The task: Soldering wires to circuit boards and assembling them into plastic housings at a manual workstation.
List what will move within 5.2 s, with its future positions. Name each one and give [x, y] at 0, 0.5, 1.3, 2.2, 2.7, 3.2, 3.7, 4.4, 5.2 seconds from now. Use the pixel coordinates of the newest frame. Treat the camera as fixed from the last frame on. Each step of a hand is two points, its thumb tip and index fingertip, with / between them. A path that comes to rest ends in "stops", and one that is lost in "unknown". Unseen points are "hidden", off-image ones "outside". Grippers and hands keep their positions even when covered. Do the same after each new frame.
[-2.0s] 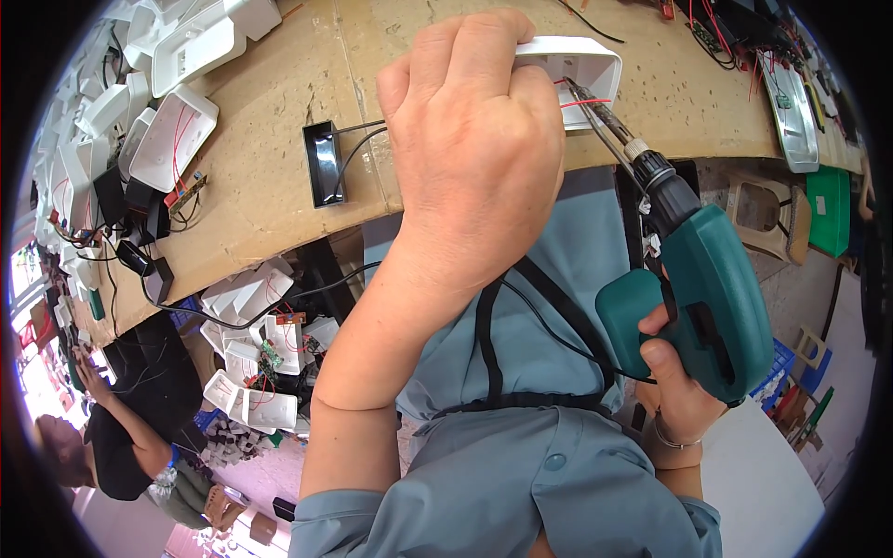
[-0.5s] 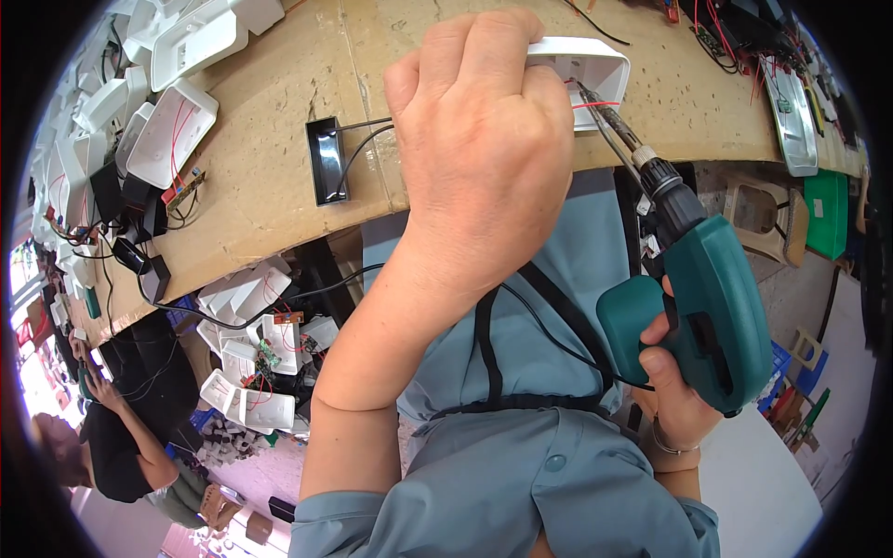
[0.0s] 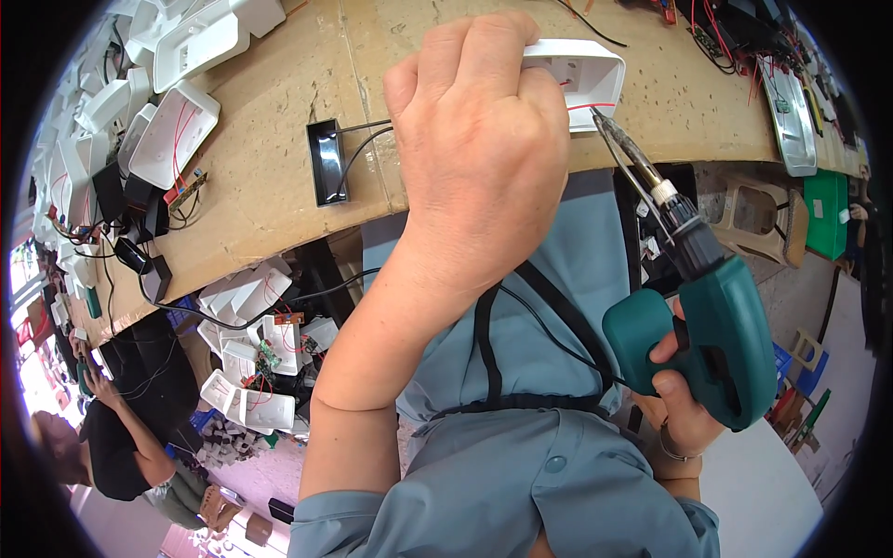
teal soldering gun: [719, 324] [755, 341] [740, 333] [716, 289] [711, 277] [715, 275] [720, 273] [723, 282] [713, 295]
white plastic housing: hidden hidden [547, 63] [574, 77] stops
right hand: [651, 376]/[702, 302] [689, 389]/[733, 309] [671, 382]/[714, 304] [649, 341]/[688, 268] [646, 332]/[679, 261] [656, 327]/[688, 265] [659, 334]/[693, 269] [652, 340]/[690, 265] [647, 350]/[686, 273]

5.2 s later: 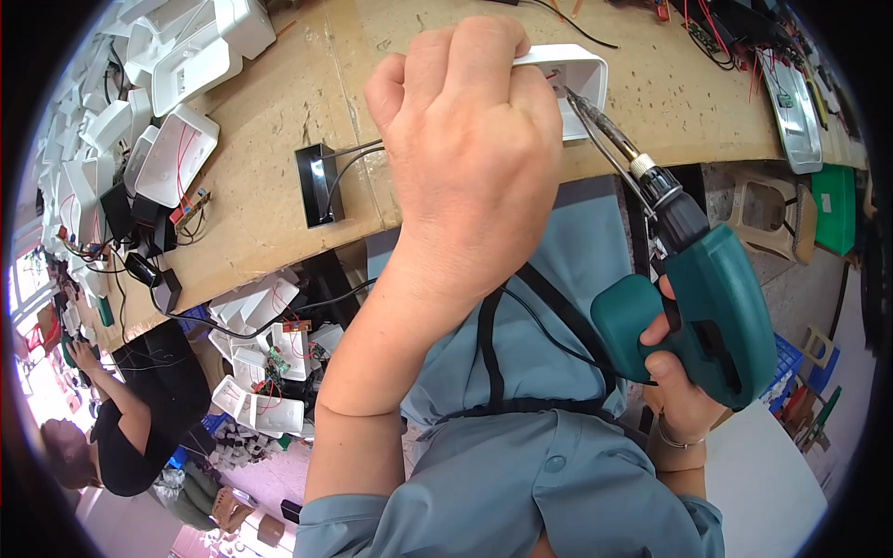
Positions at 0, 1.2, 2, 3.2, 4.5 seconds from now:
teal soldering gun: [712, 303] [745, 306] [746, 292] [764, 291] [766, 277]
white plastic housing: [555, 86] [139, 104] hidden [120, 148] [120, 148]
white plastic housing: hidden hidden [136, 51] [600, 110] [534, 73]
left hand: [527, 92]/[525, 87] [193, 128]/[111, 104] [173, 68]/[177, 63] [582, 101]/[621, 57] unknown
right hand: [643, 359]/[685, 280] [699, 351]/[743, 274] [698, 341]/[735, 262] [723, 330]/[754, 267] [726, 311]/[755, 255]

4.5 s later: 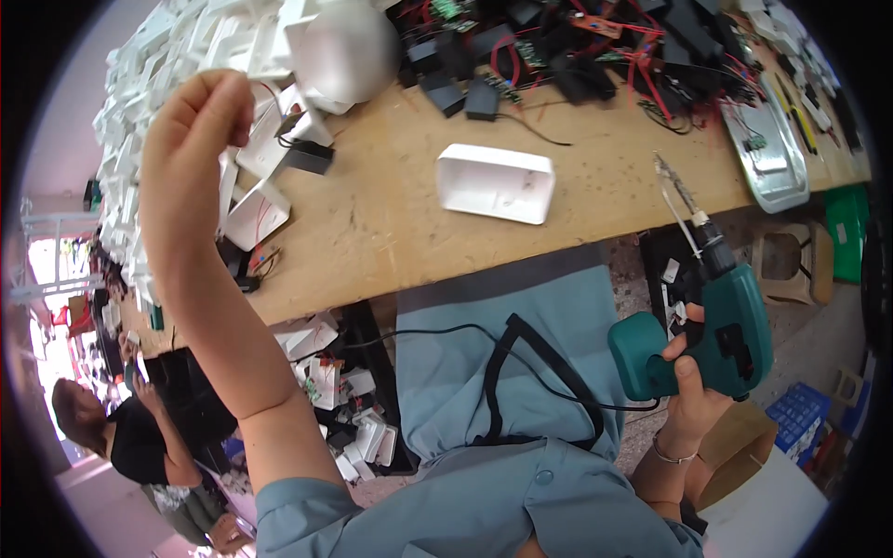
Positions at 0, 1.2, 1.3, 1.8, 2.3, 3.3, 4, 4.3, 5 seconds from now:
teal soldering gun: [728, 321] [632, 213] [636, 201] [625, 222] [633, 216] [635, 220] [684, 355] [656, 343] [646, 318]
white plastic housing: [495, 183] [503, 181] [501, 178] [499, 178] [499, 178] [499, 178] [515, 169] stops
black box with wired circuit board: [307, 156] [326, 218] [345, 223] [366, 225] [367, 226] [359, 225] [374, 235] stops
left hand: [251, 76]/[264, 85] [464, 241]/[468, 230] [491, 241]/[493, 231] [519, 249]/[529, 236] [497, 247]/[502, 239] [494, 225]/[495, 221] [510, 189]/[504, 183] [512, 180]/[505, 174] [517, 185]/[512, 177]
right hand: [685, 355]/[720, 303] [625, 253]/[613, 173] [632, 244]/[613, 169] [617, 283]/[585, 201] [643, 280]/[589, 210] [654, 263]/[605, 184] [624, 400]/[653, 331] [594, 393]/[626, 329] [582, 370]/[617, 311]

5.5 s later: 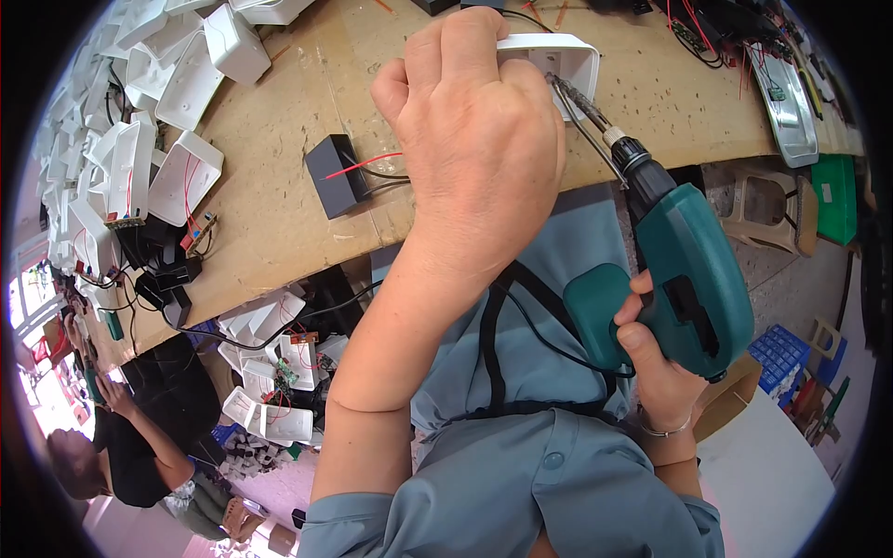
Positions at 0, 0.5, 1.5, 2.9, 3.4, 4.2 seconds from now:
teal soldering gun: [689, 268] [688, 266] hidden [741, 302] [741, 296] [745, 292]
white plastic housing: [543, 75] [542, 75] hidden [516, 80] stops

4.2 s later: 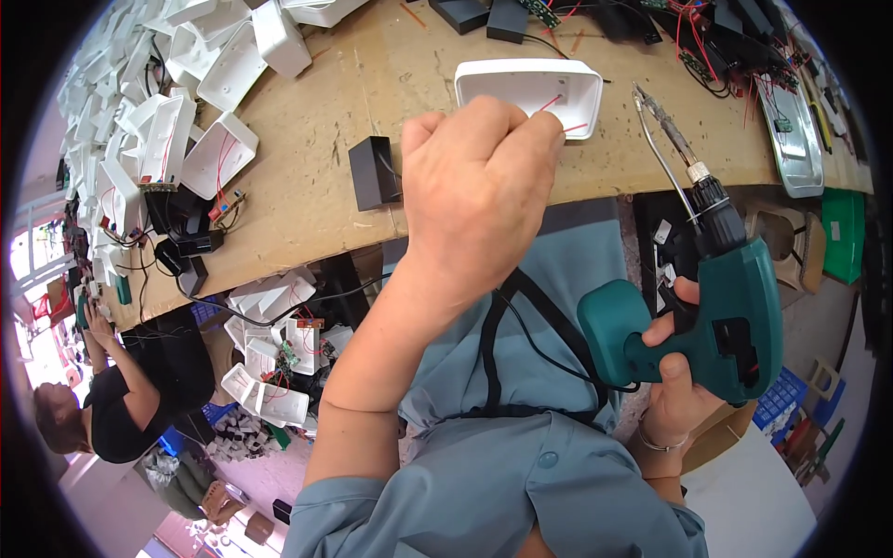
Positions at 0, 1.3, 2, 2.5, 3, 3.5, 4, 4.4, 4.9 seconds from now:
teal soldering gun: [731, 307] [692, 296] [699, 260] [699, 246] [706, 247] stops
white plastic housing: [529, 96] [550, 86] stops
left hand: [536, 145]/[545, 136] [531, 87]/[524, 85] [521, 80]/[523, 85] [540, 48]/[543, 56] [517, 81]/[522, 89] [517, 79]/[520, 92] [517, 84]/[518, 105] [516, 81]/[519, 100] [517, 80]/[517, 98]
right hand: [670, 353]/[718, 275] [623, 348]/[663, 276] [636, 317]/[671, 247] [638, 302]/[670, 239] [653, 302]/[684, 246] [650, 308]/[686, 240] [653, 302]/[684, 251] [652, 301]/[685, 235] [649, 302]/[671, 267]

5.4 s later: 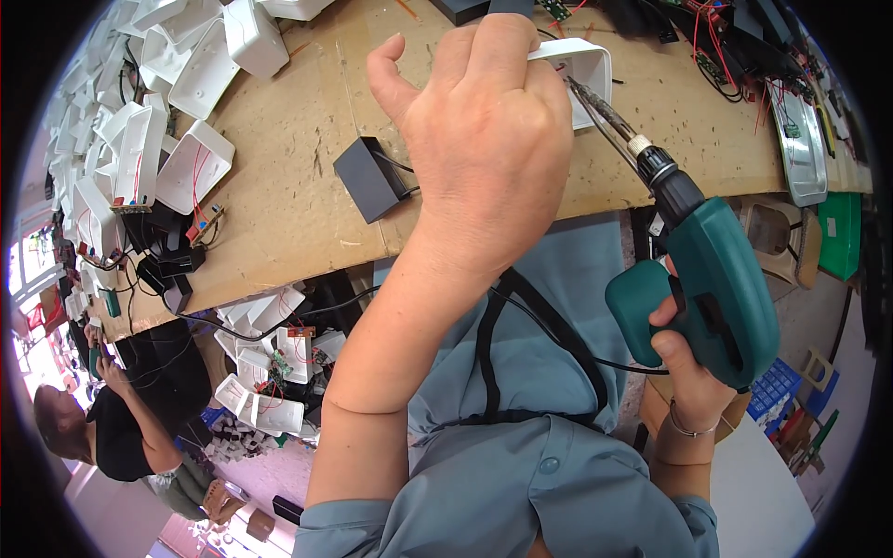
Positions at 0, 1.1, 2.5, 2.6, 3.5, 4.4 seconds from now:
teal soldering gun: [716, 279] [749, 295] [751, 234] [759, 245] [778, 294] [774, 288]
white plastic housing: [564, 82] [35, 231] [120, 154] stops
black box with wired circuit board: [370, 179] [160, 274] hidden hidden hidden hidden
white plastic housing: hidden hidden hidden [147, 58] [557, 119] [557, 119]
left hand: [534, 63]/[533, 79] [56, 221]/[58, 170] unknown
right hand: [651, 332]/[678, 292] [707, 340]/[746, 263] [727, 296]/[722, 217] [734, 310]/[729, 226] [753, 361]/[762, 270] [745, 352]/[761, 257]

